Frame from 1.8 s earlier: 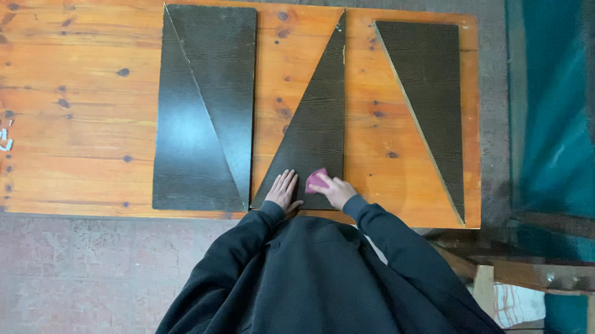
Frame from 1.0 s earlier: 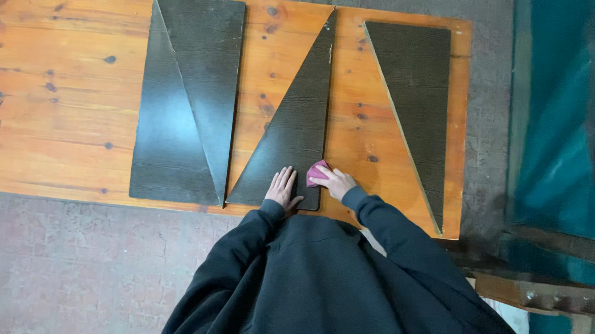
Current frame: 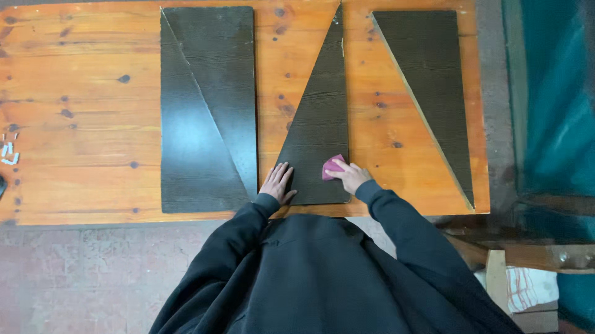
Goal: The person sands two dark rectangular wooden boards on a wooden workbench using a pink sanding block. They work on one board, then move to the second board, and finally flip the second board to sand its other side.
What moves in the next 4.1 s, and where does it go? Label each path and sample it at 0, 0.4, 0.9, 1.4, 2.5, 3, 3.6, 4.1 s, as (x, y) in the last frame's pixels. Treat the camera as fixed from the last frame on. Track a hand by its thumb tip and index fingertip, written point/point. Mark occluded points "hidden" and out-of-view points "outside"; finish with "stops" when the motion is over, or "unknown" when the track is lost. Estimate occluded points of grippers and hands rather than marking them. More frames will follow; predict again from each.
pink cloth: (333, 168) (307, 169) (290, 169) (282, 169) (289, 158) (283, 163) (297, 164) (307, 158)
left hand: (298, 192)/(294, 165) (289, 192)/(286, 167) (282, 197)/(278, 167) (283, 193)/(273, 167) (290, 188)/(274, 160) (290, 184)/(273, 158) (293, 182)/(276, 155) (293, 180)/(275, 152)
right hand: (346, 178)/(327, 173) (317, 179)/(301, 174) (287, 182)/(279, 170) (286, 179)/(275, 166) (291, 167)/(283, 153) (288, 173)/(277, 161) (302, 173)/(291, 162) (312, 167)/(302, 154)

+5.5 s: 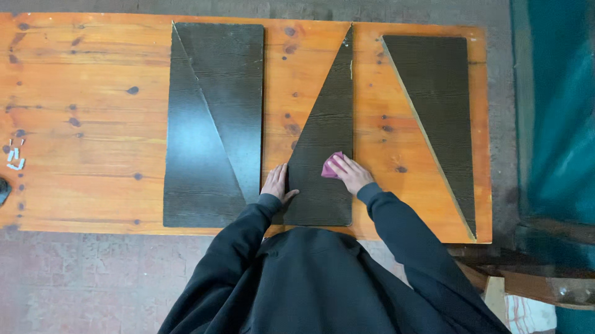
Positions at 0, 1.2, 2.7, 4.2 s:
pink cloth: (333, 165) (307, 161) (306, 154) (306, 149)
right hand: (337, 174)/(328, 162) (309, 171)/(301, 158) (310, 162)/(299, 151) (309, 159)/(300, 144)

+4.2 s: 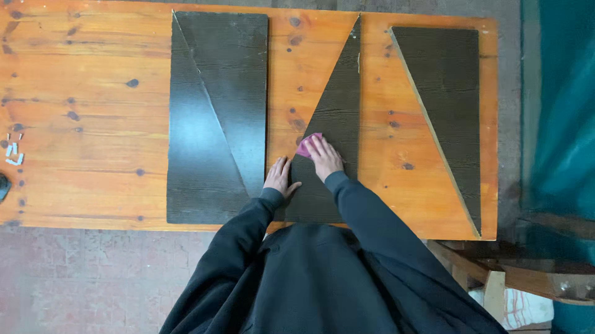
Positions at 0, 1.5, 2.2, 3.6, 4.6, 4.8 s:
pink cloth: (310, 146) (338, 147) (337, 128) (343, 168) (314, 165) (313, 163)
right hand: (312, 155)/(304, 140) (341, 155)/(335, 140) (339, 137)/(334, 119) (345, 167)/(341, 162) (322, 173)/(316, 165) (313, 171)/(314, 162)

